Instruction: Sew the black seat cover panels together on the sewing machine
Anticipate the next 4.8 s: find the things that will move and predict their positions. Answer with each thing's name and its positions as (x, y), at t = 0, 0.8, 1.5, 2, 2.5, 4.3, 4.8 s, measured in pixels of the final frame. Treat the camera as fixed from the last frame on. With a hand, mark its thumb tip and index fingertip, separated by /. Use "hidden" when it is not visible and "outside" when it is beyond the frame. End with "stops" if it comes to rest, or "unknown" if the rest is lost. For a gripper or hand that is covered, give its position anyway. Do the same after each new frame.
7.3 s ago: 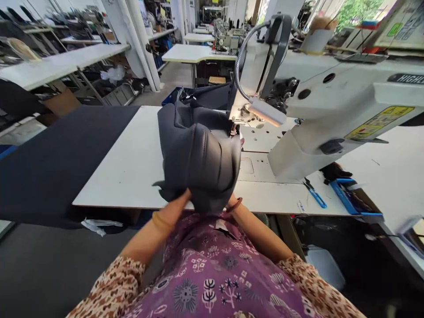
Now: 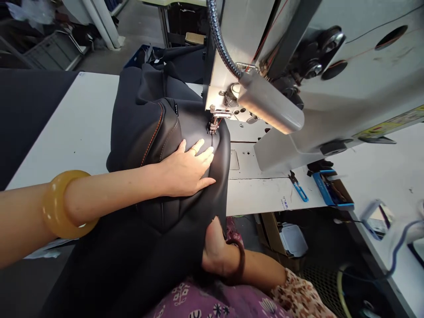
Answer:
black leather seat cover: (162, 199) (161, 185) (163, 181) (169, 181) (174, 181) (188, 162) (185, 152)
left hand: (213, 179)/(214, 157) (209, 169)/(209, 154) (205, 160)/(207, 154) unknown

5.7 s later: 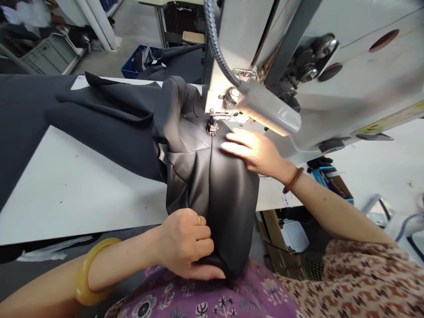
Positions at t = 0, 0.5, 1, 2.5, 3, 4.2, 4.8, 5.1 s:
black leather seat cover: (182, 150) (181, 140) (179, 135) (181, 153) (178, 150) (167, 132) (169, 130) (170, 128)
left hand: (225, 280)/(198, 257) (210, 169)/(211, 145) (207, 158)/(210, 146) (202, 135)/(204, 136) (202, 132)/(205, 134) (209, 203)/(194, 184) unknown
right hand: (242, 155)/(228, 151) (231, 159)/(224, 163) (229, 146)/(228, 153) (223, 135)/(218, 139) (222, 132)/(219, 136) (234, 178)/(231, 179) unknown

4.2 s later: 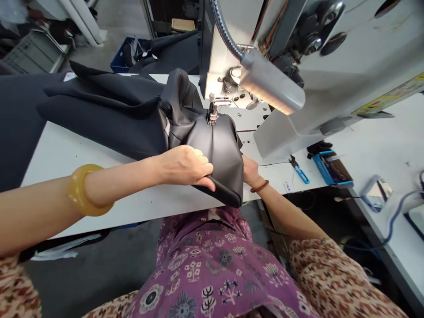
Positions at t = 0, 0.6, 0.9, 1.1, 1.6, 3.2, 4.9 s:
black leather seat cover: (166, 124) (167, 120) (168, 119) (170, 118) (169, 116) (170, 123) (165, 134)

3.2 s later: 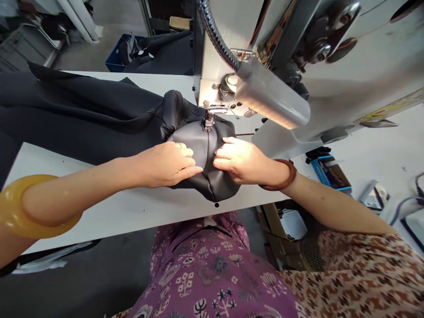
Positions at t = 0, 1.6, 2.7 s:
black leather seat cover: (162, 131) (158, 140) (157, 133)
left hand: (200, 172)/(184, 174) (180, 135)/(194, 125) (203, 153)/(200, 157)

